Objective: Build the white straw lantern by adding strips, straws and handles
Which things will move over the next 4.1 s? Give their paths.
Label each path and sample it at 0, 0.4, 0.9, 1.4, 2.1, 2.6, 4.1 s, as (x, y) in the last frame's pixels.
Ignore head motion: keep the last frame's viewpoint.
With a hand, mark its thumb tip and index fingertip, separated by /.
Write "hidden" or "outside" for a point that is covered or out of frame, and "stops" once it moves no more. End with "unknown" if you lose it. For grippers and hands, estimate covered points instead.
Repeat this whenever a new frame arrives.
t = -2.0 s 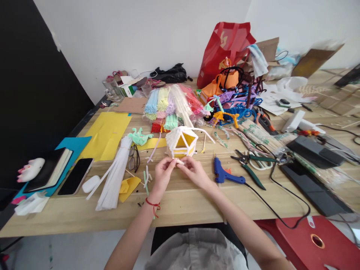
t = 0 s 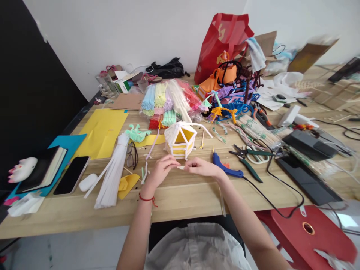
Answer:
small white wrapped stick: (181, 167) (177, 158) (178, 159) (176, 158) (175, 161) (176, 157) (176, 162)
left hand: (177, 164)/(181, 166) (174, 160)/(178, 160) (175, 160)/(175, 158) (174, 159)/(173, 160) (173, 158)/(172, 159) (173, 158)/(173, 155) (172, 162)/(170, 163)
right hand: (184, 170)/(192, 174) (180, 164)/(183, 169) (182, 160)/(187, 168) (180, 160)/(180, 167) (180, 160)/(180, 173) (180, 160)/(180, 168) (181, 163)/(187, 171)

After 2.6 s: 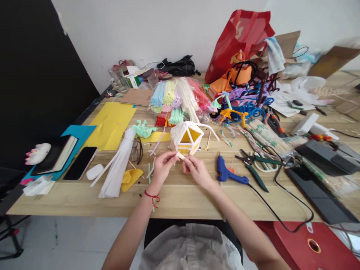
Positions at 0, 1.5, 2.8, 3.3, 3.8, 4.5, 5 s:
white pipe cleaner length: hidden hidden (197, 161) (202, 160) (203, 184) (208, 178) (208, 166)
green-handled wire cutters: (252, 164) (252, 164) (249, 162) (253, 164) (192, 172) (192, 173) (189, 170)
left hand: (177, 157)/(177, 154) (177, 161)/(174, 162) (181, 160)/(180, 162) (181, 160)/(182, 160) (185, 164)/(186, 165) (185, 164)/(188, 164) (181, 162)/(184, 163)
right hand: (184, 160)/(184, 168) (184, 163)/(190, 171) (234, 160)/(238, 154) (244, 169)/(252, 154) (190, 177)/(195, 158) (191, 177)/(194, 163) (188, 176)/(191, 161)

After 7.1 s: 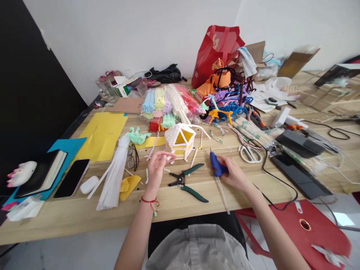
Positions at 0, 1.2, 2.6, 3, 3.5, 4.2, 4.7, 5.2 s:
small white wrapped stick: (172, 157) (177, 160) (176, 154) (182, 150) (182, 150) (182, 151) (173, 153) (210, 174)
blue hot glue gun: (218, 166) (203, 165) (212, 158) (216, 153) (213, 152) (215, 153) (212, 149) (209, 148)
left hand: (167, 157)/(168, 155) (180, 163)/(177, 161) (179, 158)/(172, 155) (182, 154)/(179, 155) (182, 155)/(175, 149) (182, 155)/(177, 150) (178, 155)/(169, 156) (211, 179)/(209, 178)
right hand: (224, 173)/(218, 158) (206, 161)/(197, 157) (223, 157)/(205, 150) (228, 149)/(208, 148) (222, 149)/(206, 151) (215, 155)/(206, 150) (222, 139)/(206, 148) (218, 139)/(204, 151)

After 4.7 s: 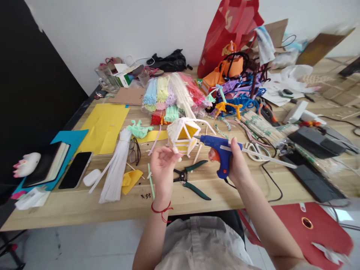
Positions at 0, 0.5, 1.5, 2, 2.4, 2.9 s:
small white wrapped stick: (176, 151) (216, 175) (194, 167) (196, 164) (193, 159) (194, 160)
blue hot glue gun: (220, 149) (215, 147) (230, 156) (237, 166) (235, 167) (237, 173)
left hand: (181, 154)/(171, 154) (216, 180)/(215, 180) (199, 168)/(188, 169) (195, 167)/(192, 168) (189, 164)/(190, 165) (190, 165)/(190, 164)
right hand: (232, 138)/(212, 146) (226, 137)/(210, 150) (241, 153)/(227, 142) (250, 162)/(215, 158) (249, 163)/(214, 156) (246, 170)/(221, 156)

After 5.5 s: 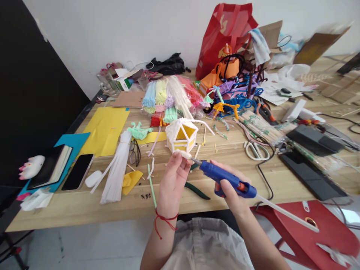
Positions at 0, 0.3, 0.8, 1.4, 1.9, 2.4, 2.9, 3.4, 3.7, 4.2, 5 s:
small white wrapped stick: (183, 154) (183, 154) (184, 154) (186, 154) (182, 154) (183, 156) (182, 156) (182, 157) (182, 157) (162, 154) (179, 146)
blue hot glue gun: (225, 178) (224, 178) (223, 177) (226, 179) (225, 184) (223, 183) (225, 184) (223, 192) (228, 184) (226, 185) (227, 156)
left hand: (182, 152)/(179, 153) (181, 152)/(177, 153) (181, 153)/(176, 155) (183, 155)/(177, 156) (180, 153)/(175, 154) (181, 156)/(175, 156) (178, 154)/(173, 155) (181, 156)/(175, 156) (181, 156)/(175, 157) (161, 153)/(157, 155) (181, 147)/(167, 143)
right hand: (219, 180)/(209, 167) (217, 179)/(209, 166) (214, 177)/(208, 165) (214, 183)/(212, 162) (214, 188)/(212, 167) (214, 187)/(210, 165) (216, 190)/(213, 168) (214, 198)/(209, 173) (218, 188)/(214, 166) (219, 184)/(221, 166) (207, 154)/(204, 151)

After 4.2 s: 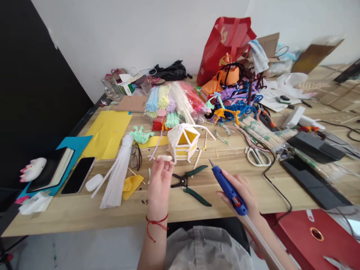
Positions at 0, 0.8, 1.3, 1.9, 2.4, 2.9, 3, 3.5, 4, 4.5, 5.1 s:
small white wrapped stick: (164, 158) (182, 151) (182, 144) (174, 143) (176, 145) (177, 144) (177, 144) (177, 143) (180, 143) stops
blue hot glue gun: (229, 191) (229, 161) stops
left hand: (164, 157)/(159, 160) (183, 152)/(169, 147) (185, 148)/(174, 142) (176, 143)/(164, 141) (177, 147)/(166, 143) (179, 149)/(170, 144) (179, 149)/(170, 144) (179, 147)/(168, 143) (180, 147)/(170, 142) (180, 145)/(174, 138) (183, 141)/(185, 130)
right hand: (222, 190)/(223, 171) (209, 159)/(206, 156) (187, 148)/(190, 147) (188, 152)/(185, 153) (188, 153)/(185, 155) (189, 154)/(183, 150) (189, 153)/(182, 148) (185, 152)/(180, 152) (184, 151)/(180, 147) (182, 148)/(180, 148) (182, 147)/(181, 147)

